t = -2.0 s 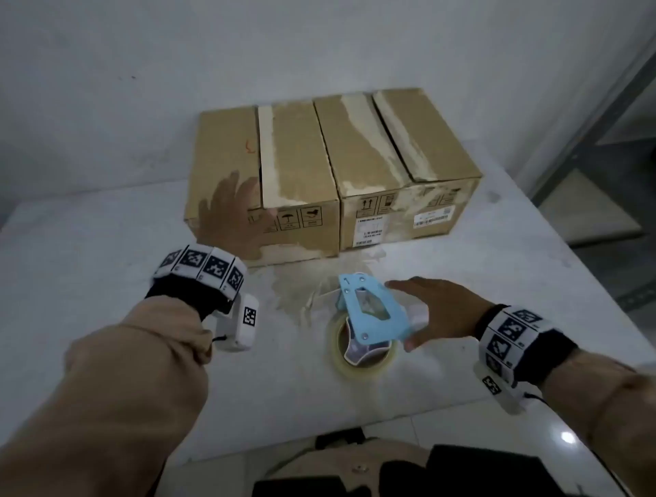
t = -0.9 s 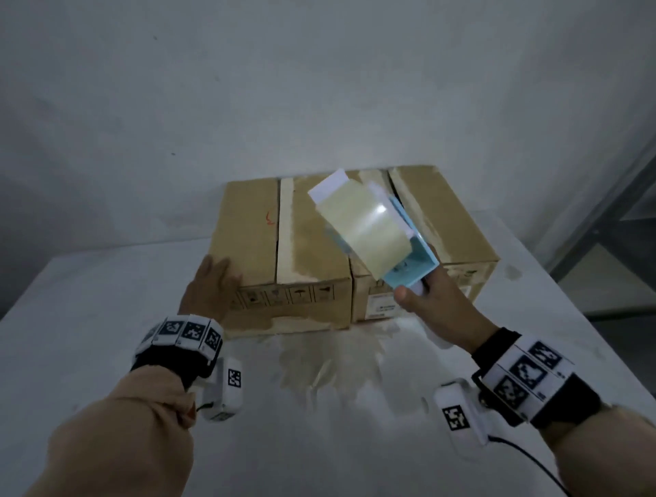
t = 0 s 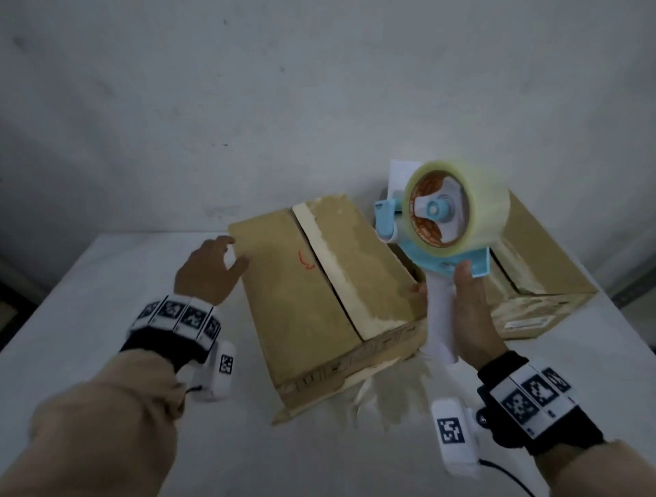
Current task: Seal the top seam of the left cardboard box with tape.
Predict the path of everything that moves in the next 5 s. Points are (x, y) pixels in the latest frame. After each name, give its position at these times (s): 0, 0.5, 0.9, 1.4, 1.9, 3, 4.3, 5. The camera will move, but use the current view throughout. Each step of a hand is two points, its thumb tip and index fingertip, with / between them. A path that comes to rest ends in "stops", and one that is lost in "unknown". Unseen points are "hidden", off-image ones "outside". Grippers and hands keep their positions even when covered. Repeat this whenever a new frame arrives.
cardboard box with red mark: (330, 302) (324, 308) (301, 334) (293, 325) stops
blue tape dispenser with clear tape roll: (443, 231) (422, 221) (342, 187) (272, 176) (262, 190) (256, 227) (253, 233) (262, 238)
left hand: (249, 253)/(233, 239) (260, 239)/(244, 234) (217, 288)/(197, 293) (226, 203)/(245, 232) (233, 217)/(238, 224) (228, 231)/(219, 239) (244, 275)/(252, 271) (244, 255)/(251, 257)
right hand: (465, 264)/(431, 253) (435, 256)/(423, 244) (372, 222)/(348, 235) (296, 198)/(291, 245) (286, 205)/(280, 240) (266, 259)/(291, 270) (268, 269)/(282, 246) (267, 261)/(294, 266)

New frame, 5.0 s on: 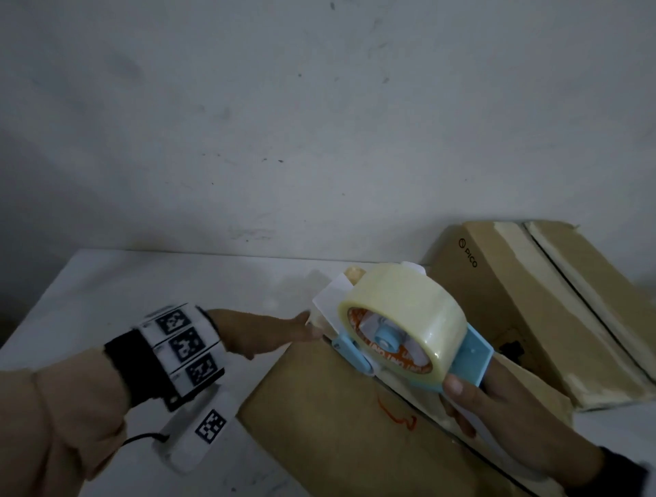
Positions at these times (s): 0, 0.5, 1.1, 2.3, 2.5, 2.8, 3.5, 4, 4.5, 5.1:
cardboard box with red mark: (395, 415) (397, 423) (425, 460) (415, 461) (414, 463) (414, 457) (428, 455) stops
blue tape dispenser with clear tape roll: (405, 333) (405, 332) (396, 312) (514, 410) (514, 414) (557, 437) outside outside outside outside
left hand: (332, 327)/(315, 312) (320, 367)/(303, 318) (341, 369)/(327, 316) (351, 363)/(344, 325) (397, 401)/(375, 356) (376, 390)/(371, 348) (415, 412)/(375, 345) (416, 414)/(377, 347) (414, 412)/(376, 348) (412, 415)/(385, 354)
right hand: (450, 390)/(424, 360) (448, 394)/(423, 361) (449, 369)/(433, 378) outside outside outside outside outside outside outside

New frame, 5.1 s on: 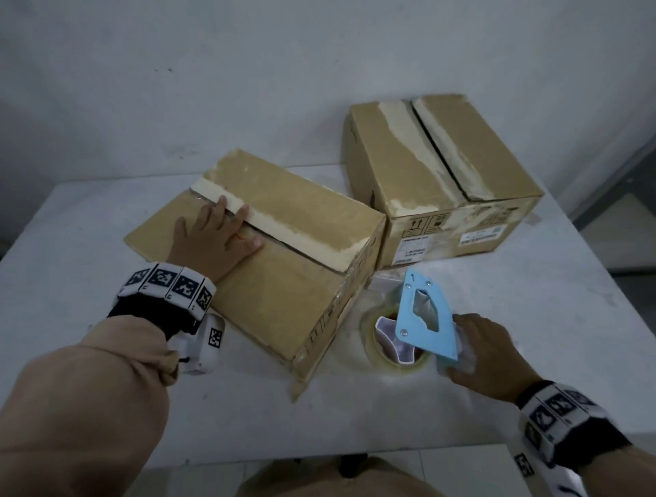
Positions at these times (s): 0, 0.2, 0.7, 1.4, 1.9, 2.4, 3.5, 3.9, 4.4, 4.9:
cardboard box with red mark: (264, 258) (264, 256) (260, 253) (257, 255) (269, 253) (260, 246) (224, 210) (227, 218) (231, 223) (218, 197)
blue tape dispenser with clear tape roll: (415, 326) (412, 326) (419, 309) stops
left hand: (260, 238)/(246, 202) (275, 248)/(266, 209) (284, 253)/(279, 214) (254, 234)/(256, 201) (214, 200)/(190, 171) (270, 239)/(239, 200) (262, 279)/(267, 272) (206, 198)/(195, 177) (202, 177)/(188, 152) (208, 233)/(209, 220)
right hand: (437, 369)/(452, 331) (415, 309)/(422, 273) (310, 332)/(342, 273) (272, 286)/(299, 256) (273, 287)/(293, 257) (270, 289)/(293, 261) (255, 267)/(277, 239) (248, 272)/(251, 252) (250, 265)/(256, 239) (216, 251)/(245, 243)

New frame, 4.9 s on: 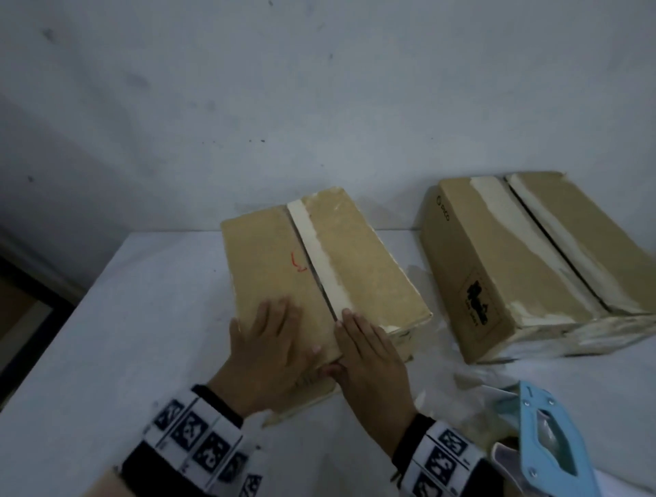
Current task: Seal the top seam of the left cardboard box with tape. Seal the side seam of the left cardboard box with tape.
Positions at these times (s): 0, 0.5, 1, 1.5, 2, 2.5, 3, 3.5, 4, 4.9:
cardboard box with red mark: (320, 287) (317, 286) (334, 284) (337, 285) (358, 292) (355, 293) (357, 298) (340, 297) stops
blue tape dispenser with clear tape roll: (543, 443) (543, 443) (543, 443) (543, 443) (543, 443) (543, 443) (532, 457) (528, 348) (429, 276) (428, 270)
left hand: (324, 345)/(299, 303) (312, 335)/(301, 301) (348, 333)/(310, 327) (345, 347)/(319, 285) (335, 330)/(298, 300) (354, 333)/(320, 302) (370, 337)/(321, 298) (359, 318)/(361, 317) (334, 301)/(352, 318) (346, 309)/(353, 290)
right hand: (318, 353)/(338, 335) (371, 337)/(375, 310) (375, 349)/(378, 329) (383, 368)/(391, 325) (423, 393)/(432, 340) outside/(568, 434) outside/(559, 439) (589, 479)/(520, 371) (468, 335)/(425, 290) (458, 313)/(412, 304)

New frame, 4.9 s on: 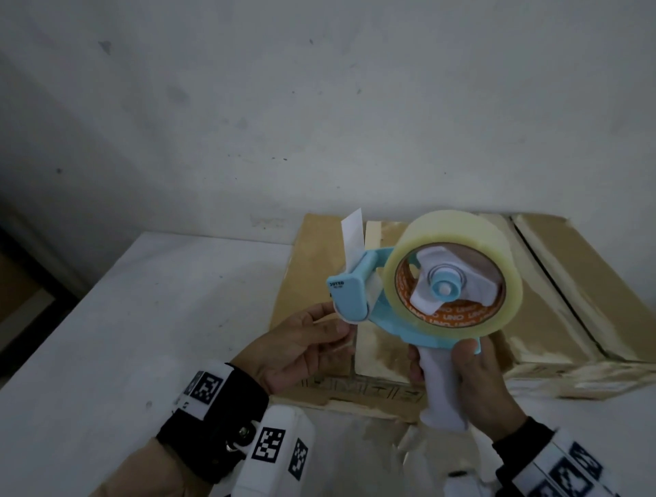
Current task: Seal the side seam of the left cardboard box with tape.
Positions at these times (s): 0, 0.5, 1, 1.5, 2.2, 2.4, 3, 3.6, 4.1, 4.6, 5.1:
blue tape dispenser with clear tape roll: (436, 297) (431, 305) (455, 310) (445, 312) (377, 317) (361, 322) (335, 321) (339, 325) (341, 330) (345, 331) (323, 327)
left hand: (355, 326)/(361, 309) (351, 329)/(362, 332) (323, 310)/(327, 315) (326, 321)/(332, 318) (291, 322)/(292, 327) (282, 331)/(285, 332) (260, 336)/(262, 344) (251, 343)/(254, 344) (257, 350)/(260, 353) (264, 356)/(259, 366) (260, 342)/(268, 365)
right hand: (463, 340)/(418, 328) (457, 348)/(431, 318) (454, 356)/(467, 356) (444, 350)/(448, 358) (420, 353)/(394, 310) (406, 355)/(383, 308) (383, 350)/(362, 313) (387, 351)/(366, 307) (381, 364)/(364, 315) (384, 360)/(364, 312) (360, 363)/(351, 311)

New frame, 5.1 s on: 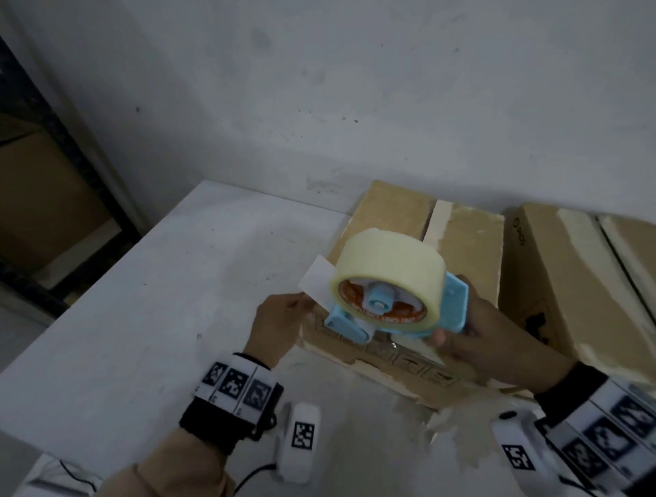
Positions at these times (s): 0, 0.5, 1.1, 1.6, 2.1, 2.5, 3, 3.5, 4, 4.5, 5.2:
cardboard box with red mark: (410, 287) (408, 295) (406, 298) (410, 300) (416, 303) (418, 307) (417, 306) (416, 305) (416, 301) (405, 287) (388, 280)
blue tape dispenser with clear tape roll: (387, 292) (366, 281) (453, 334) (463, 342) (571, 435) (562, 427) (547, 419) (509, 449) (502, 467) (520, 447) (520, 447)
left hand: (312, 298)/(317, 321) (301, 279)/(297, 301) (305, 271)/(293, 264) (360, 318)/(365, 302) (401, 332)/(356, 295) (431, 362)/(370, 295) (425, 351)/(371, 291) (427, 351)/(375, 290) (381, 332)/(371, 297) (355, 328)/(365, 288) (360, 322)/(353, 309)
right hand: (431, 332)/(416, 283) (384, 332)/(397, 288) (478, 406)/(468, 342) (473, 404)/(484, 351) outside/(590, 484) outside/(561, 439) outside/(553, 445) outside/(547, 449) (552, 494)/(536, 450) (378, 361)/(389, 348) (408, 344)/(429, 341)

